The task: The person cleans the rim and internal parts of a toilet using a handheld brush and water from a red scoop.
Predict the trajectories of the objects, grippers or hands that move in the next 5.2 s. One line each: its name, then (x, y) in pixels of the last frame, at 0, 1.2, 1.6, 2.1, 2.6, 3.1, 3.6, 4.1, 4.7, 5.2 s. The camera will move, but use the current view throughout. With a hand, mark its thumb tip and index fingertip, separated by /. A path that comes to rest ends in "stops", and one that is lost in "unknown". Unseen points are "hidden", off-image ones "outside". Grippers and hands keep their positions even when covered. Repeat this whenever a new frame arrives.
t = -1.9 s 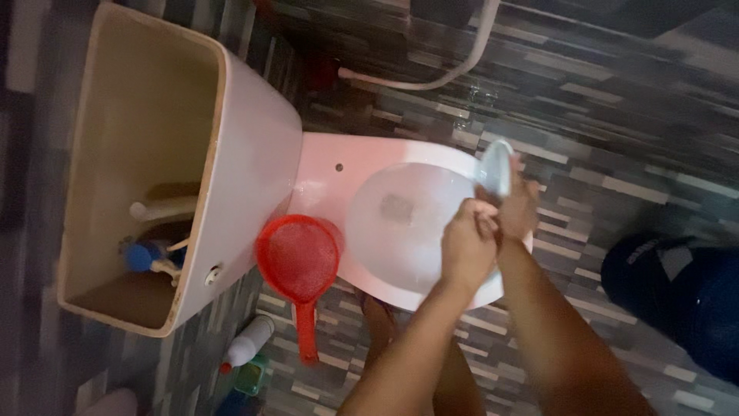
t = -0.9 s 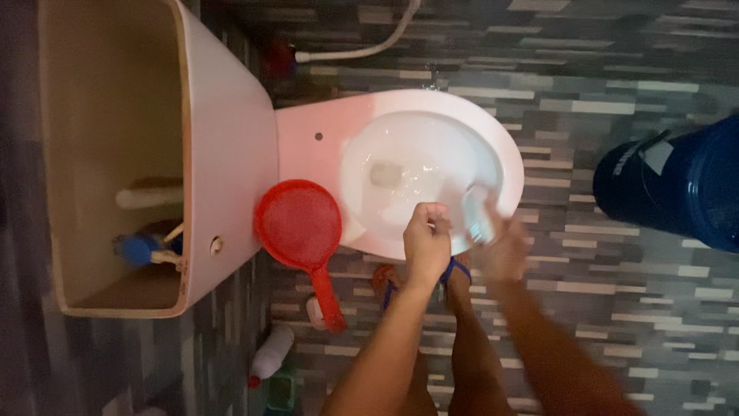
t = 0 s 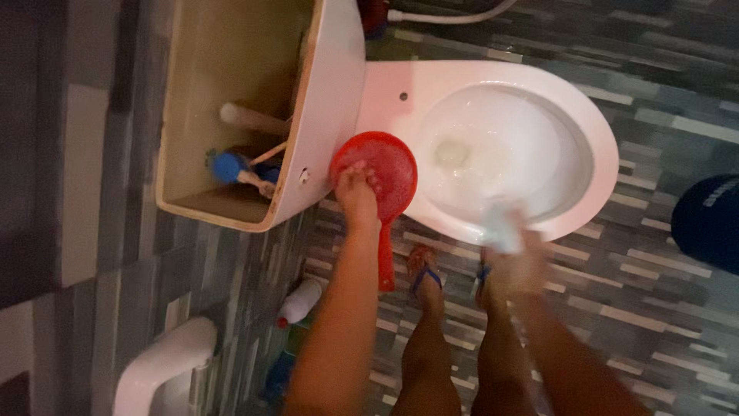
white handheld scrub brush: (501, 228) (439, 231) (504, 215) (531, 211) (439, 200) (442, 132) (489, 109) (532, 105) (439, 148) (459, 178)
left hand: (358, 169)/(368, 165) (391, 185)/(395, 175) (387, 172)/(404, 179) (402, 180)/(420, 183) (377, 166)/(385, 166) (409, 125)/(418, 123) (373, 165)/(382, 153) (545, 98)/(555, 99) (390, 159)/(405, 156) (416, 160)/(433, 159)
right hand: (483, 243)/(510, 207) (436, 255)/(458, 216) (481, 222)/(498, 215) (522, 192)/(535, 206) (428, 189)/(432, 206) (457, 108)/(438, 122) (505, 92)/(483, 102) (555, 96)/(529, 102) (454, 122)/(436, 139) (452, 160)/(453, 168)

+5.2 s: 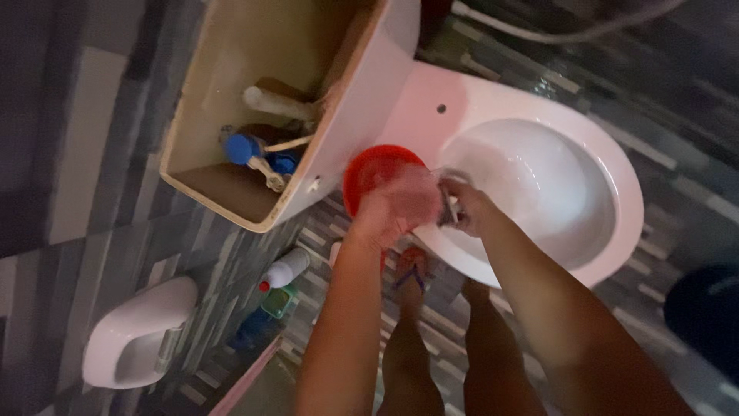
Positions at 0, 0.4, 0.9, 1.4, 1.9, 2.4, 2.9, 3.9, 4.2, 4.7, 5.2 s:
white handheld scrub brush: (450, 199) (573, 220) (530, 145) (528, 255) (482, 255) (491, 211) (471, 116) (622, 231) (531, 271) (536, 285) (423, 219)
left hand: (407, 182)/(425, 183) (542, 222)/(558, 227) (514, 204)/(533, 205) (489, 212)/(505, 211) (452, 210)/(467, 205) (364, 182)/(362, 177) (537, 176)/(541, 161) (535, 215)/(547, 204) (463, 208)/(476, 203) (357, 191)/(365, 183) (410, 229)/(399, 250)
right hand: (448, 180)/(449, 185) (519, 229)/(509, 208) (516, 163)/(499, 144) (492, 259)/(509, 235) (469, 262)/(487, 262) (474, 215)/(500, 207) (453, 151)/(493, 121) (582, 233)/(616, 239) (506, 273)/(526, 275) (496, 292)/(530, 279) (417, 232)/(435, 226)

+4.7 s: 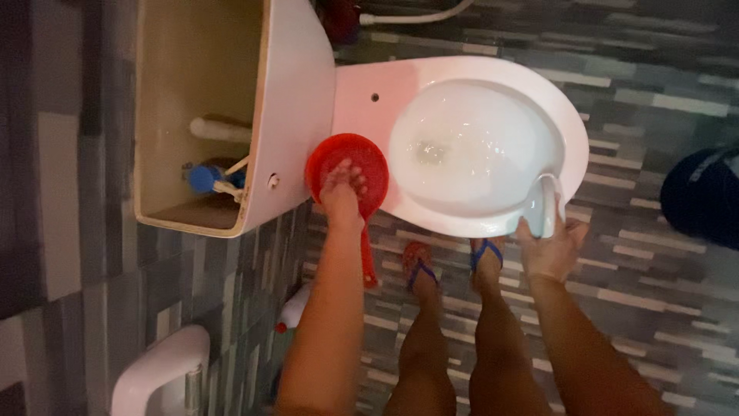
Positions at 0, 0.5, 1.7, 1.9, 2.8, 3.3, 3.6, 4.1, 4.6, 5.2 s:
white handheld scrub brush: (543, 206) (419, 189) (424, 203) (460, 215) (427, 208) (524, 159) (480, 224) (433, 135) (425, 144) (530, 124)
left hand: (343, 168)/(350, 160) (399, 179)/(395, 202) (394, 176)/(361, 138) (393, 178)/(361, 140) (387, 176)/(359, 141) (351, 171)/(360, 172) (357, 181)/(361, 177) (403, 147)/(412, 142) (351, 183)/(356, 178) (518, 102)/(531, 95)
right hand: (507, 226)/(535, 204) (417, 202)/(433, 191) (412, 198)/(421, 213) (434, 211)/(447, 223) (417, 210)/(423, 208) (535, 182)/(531, 160) (465, 220)/(480, 215) (448, 111)/(426, 123) (447, 124)/(428, 128) (528, 110)/(508, 109)

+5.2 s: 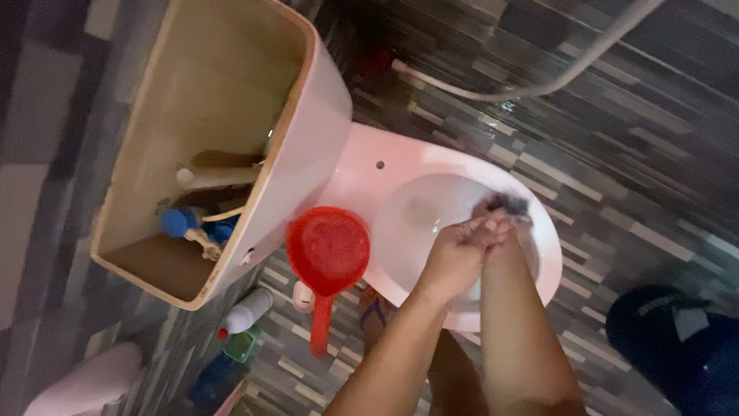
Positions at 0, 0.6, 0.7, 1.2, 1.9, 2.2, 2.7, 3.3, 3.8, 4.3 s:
white handheld scrub brush: (509, 209) (443, 266) (443, 275) (420, 256) (485, 271) (434, 268) (469, 271) (430, 266) (481, 189) (456, 185)
left hand: (491, 223)/(505, 217) (384, 230)/(388, 217) (387, 230)/(391, 215) (401, 229)/(391, 203) (398, 226)/(391, 201) (396, 227)/(388, 202) stops
right hand: (511, 196)/(494, 188) (449, 285)/(459, 263) (447, 290)/(454, 263) (417, 252)/(427, 251) (477, 286)/(478, 269) (433, 277)/(443, 259) (451, 287)/(463, 267) (430, 272)/(434, 253) (486, 182)/(476, 176) (457, 178)/(458, 179)

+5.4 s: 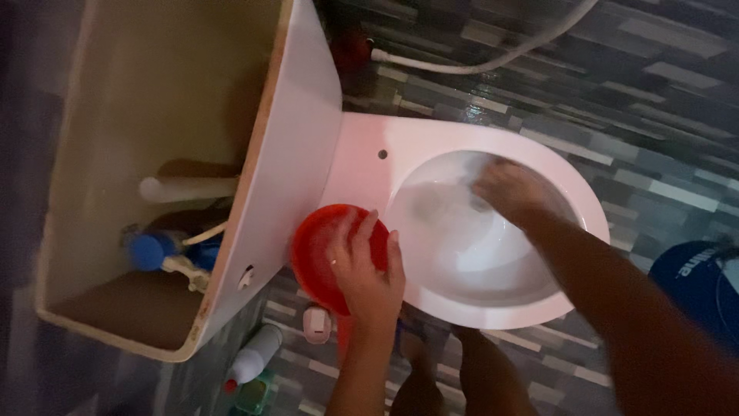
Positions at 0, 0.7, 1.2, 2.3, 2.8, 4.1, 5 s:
white handheld scrub brush: (490, 187) (417, 236) (432, 256) (417, 233) (523, 210) (429, 230) (429, 229)
left hand: (391, 234)/(371, 213) (393, 264)/(401, 285) (399, 251)/(398, 236) (397, 243)/(384, 230) (398, 243)/(385, 229) (427, 283)/(438, 289) (418, 262)/(387, 223)
right hand: (502, 202)/(482, 189) (407, 239)/(412, 217) (422, 261)/(438, 239) (414, 222)/(418, 211) (521, 220)/(509, 200) (426, 249)/(445, 231) (422, 235)/(418, 224)

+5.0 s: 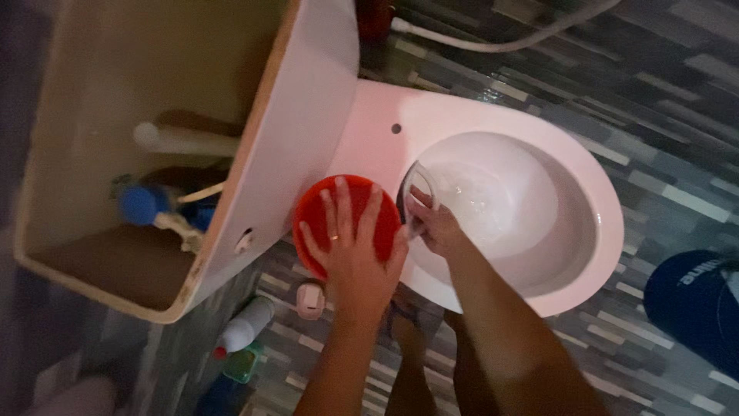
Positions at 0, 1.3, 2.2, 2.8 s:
white handheld scrub brush: (418, 200) (466, 259) (356, 152) (568, 159)
left hand: (403, 232)/(374, 188) (400, 229)/(368, 184) (378, 192)/(387, 171) (408, 203)/(406, 177)
right hand: (410, 205)/(407, 194) (463, 263)/(464, 240) (374, 175)/(383, 123) (521, 178)/(584, 150)

